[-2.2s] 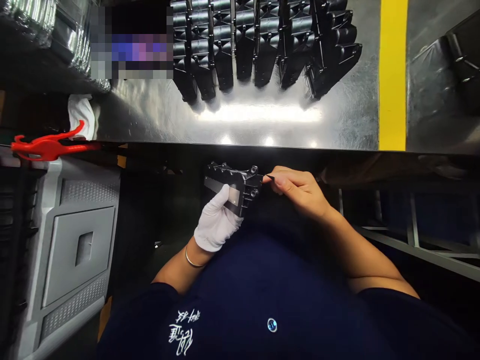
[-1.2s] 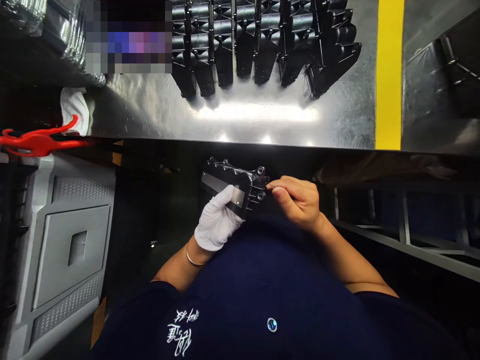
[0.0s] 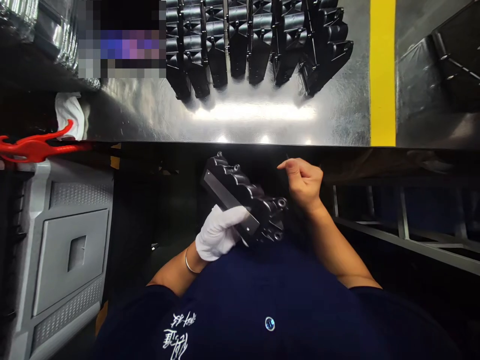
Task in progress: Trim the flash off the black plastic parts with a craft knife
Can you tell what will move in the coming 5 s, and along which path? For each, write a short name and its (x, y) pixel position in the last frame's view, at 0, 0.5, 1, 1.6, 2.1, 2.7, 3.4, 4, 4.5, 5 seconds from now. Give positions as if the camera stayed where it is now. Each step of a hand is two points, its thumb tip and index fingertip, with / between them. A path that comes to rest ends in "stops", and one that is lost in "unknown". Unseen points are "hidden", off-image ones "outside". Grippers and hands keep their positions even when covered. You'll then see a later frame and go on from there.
black plastic part: (243, 200) (232, 186) (228, 185) (229, 187) (233, 188) (218, 183) (206, 187) (213, 183) (209, 185) (225, 188)
craft knife: (268, 191) (269, 189) (265, 183) (274, 177) (268, 187) (263, 191) (261, 190) (264, 185) (260, 186) (306, 194)
left hand: (247, 205)/(249, 204) (238, 190)/(238, 189) (237, 187)/(236, 197) (231, 201)/(233, 215) (239, 190)/(236, 204) (234, 192)/(236, 190) (233, 201)/(224, 188) (236, 189)/(231, 182) (235, 191)/(229, 180) (235, 192)/(242, 185)
right hand: (288, 166)/(276, 176) (270, 188)/(263, 197) (266, 182)/(260, 190) (279, 170)/(270, 180) (268, 190)/(261, 199) (269, 188)/(263, 197) (259, 189)/(266, 208) (265, 187)/(262, 194) (260, 188)/(259, 195) (274, 213)/(281, 215)

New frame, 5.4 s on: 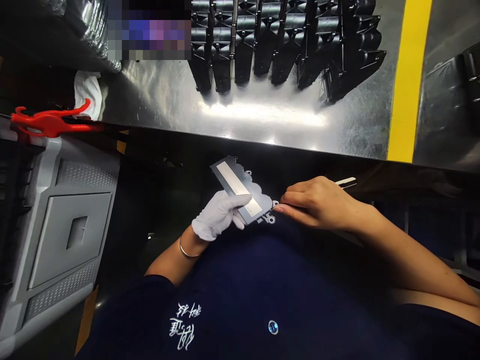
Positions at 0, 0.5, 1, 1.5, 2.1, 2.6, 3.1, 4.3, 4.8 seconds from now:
black plastic part: (242, 190) (241, 189) (231, 180) (251, 198) (255, 203) (260, 214) (259, 213) (262, 221) (258, 213)
craft knife: (315, 194) (313, 194) (313, 201) (298, 202) (296, 192) (289, 203) (292, 195) (281, 209) (281, 203)
left hand: (253, 194)/(258, 193) (251, 193)/(257, 193) (233, 179)/(239, 185) (247, 194)/(256, 200) (253, 186)/(251, 194) (261, 195)/(256, 205) (262, 195)/(256, 202) (264, 197)/(253, 204) (260, 193)/(252, 201)
right hand: (276, 209)/(287, 212) (275, 207)/(288, 211) (279, 221)/(295, 224) (269, 220)/(259, 202) (275, 190)/(268, 189) (273, 200)/(266, 203) (278, 185)/(274, 194) (279, 205)/(291, 223) (280, 203)/(280, 215)

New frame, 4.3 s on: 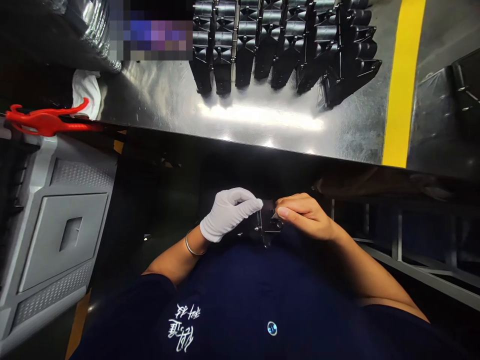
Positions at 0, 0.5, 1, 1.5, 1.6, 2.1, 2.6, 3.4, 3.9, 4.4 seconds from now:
black plastic part: (261, 223) (258, 215) (258, 215) (263, 226) (261, 218) (258, 212) (257, 206) (259, 203) (247, 205) (248, 206)
craft knife: (281, 212) (281, 206) (280, 206) (286, 220) (291, 219) (282, 208) (281, 201) (282, 199) (285, 190) (288, 192)
left hand: (264, 200)/(253, 206) (260, 196)/(252, 203) (260, 196)/(252, 203) (265, 204)/(255, 210) (264, 202)/(255, 209) (259, 192)/(251, 200) (256, 182)/(250, 193) (259, 180)/(250, 193) (249, 170)/(245, 190) (250, 172)/(246, 192)
right hand: (279, 208)/(290, 226) (279, 206)/(279, 218) (279, 205)/(279, 218) (283, 219)/(292, 236) (287, 226)/(285, 232) (268, 222)/(284, 221) (267, 210)/(279, 211) (269, 207)/(284, 212) (279, 191)/(274, 196) (277, 189)/(273, 191)

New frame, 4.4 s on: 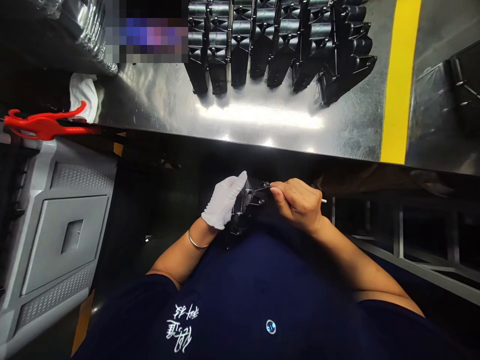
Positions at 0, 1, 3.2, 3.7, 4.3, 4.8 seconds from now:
black plastic part: (246, 206) (246, 206) (288, 152) (371, 43) (365, 40) (365, 40)
black plastic part: hidden hidden hidden hidden outside (295, 159)
craft knife: (285, 191) (285, 192) (323, 171) hidden hidden (321, 191)
left hand: (247, 172)/(244, 191) (248, 172)/(245, 193) (266, 164)/(260, 163) (245, 177)/(244, 180) (265, 183)/(260, 186) (278, 170)/(276, 161)
right hand: (274, 188)/(270, 190) (273, 188)/(270, 191) (303, 170)/(302, 158) (366, 38)/(368, 46) outside (301, 190)/(311, 190)

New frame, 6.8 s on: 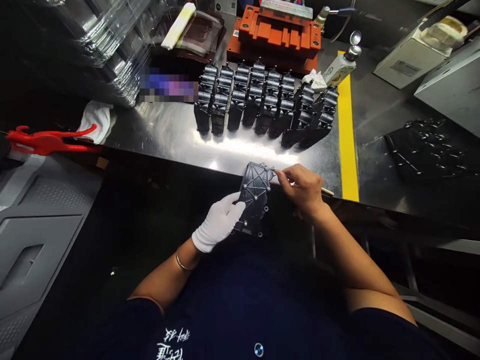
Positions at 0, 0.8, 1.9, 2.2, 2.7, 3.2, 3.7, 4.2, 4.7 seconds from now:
black plastic part: (254, 199) (252, 195) (252, 195) (252, 195) (252, 193) (253, 193) (253, 193) (254, 194) (249, 219)
craft knife: (294, 181) (292, 177) (293, 190) (295, 188) (294, 185) (292, 192) (290, 192) (294, 206) (294, 203)
left hand: (246, 202)/(250, 195) (243, 200)/(247, 193) (242, 200)/(246, 193) (242, 201)/(246, 194) (242, 200)/(245, 193) (242, 199)/(244, 194) (242, 200)/(245, 194) (245, 202)/(246, 196) (237, 221)/(240, 219)
right hand: (278, 171)/(282, 179) (276, 165)/(279, 174) (273, 183)/(280, 190) (273, 185)/(280, 191) (273, 182)/(281, 189) (276, 184)/(279, 192) (276, 187)/(279, 194) (273, 193)/(276, 202) (279, 199)/(278, 210)

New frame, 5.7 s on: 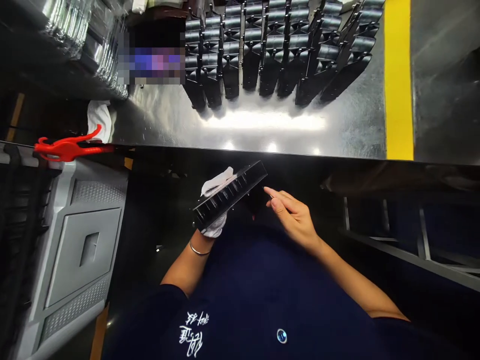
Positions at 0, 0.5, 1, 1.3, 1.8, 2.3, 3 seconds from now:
black plastic part: (230, 195) (233, 208) (228, 191) (227, 175) (193, 182) (145, 212) (186, 176)
craft knife: (270, 203) (257, 199) (294, 197) (272, 202) (251, 194) (263, 190) (262, 196)
left hand: (234, 190)/(227, 176) (230, 201)/(225, 190) (241, 201)/(231, 193) (234, 174)/(232, 171) (235, 178)/(190, 172) (208, 184)/(171, 173) (226, 182)/(188, 167)
right hand: (272, 201)/(263, 192) (255, 206)/(253, 205) (270, 198)/(269, 179) (249, 198)/(254, 182) (253, 199)/(251, 195) (261, 193)/(260, 195) (256, 196)/(254, 194)

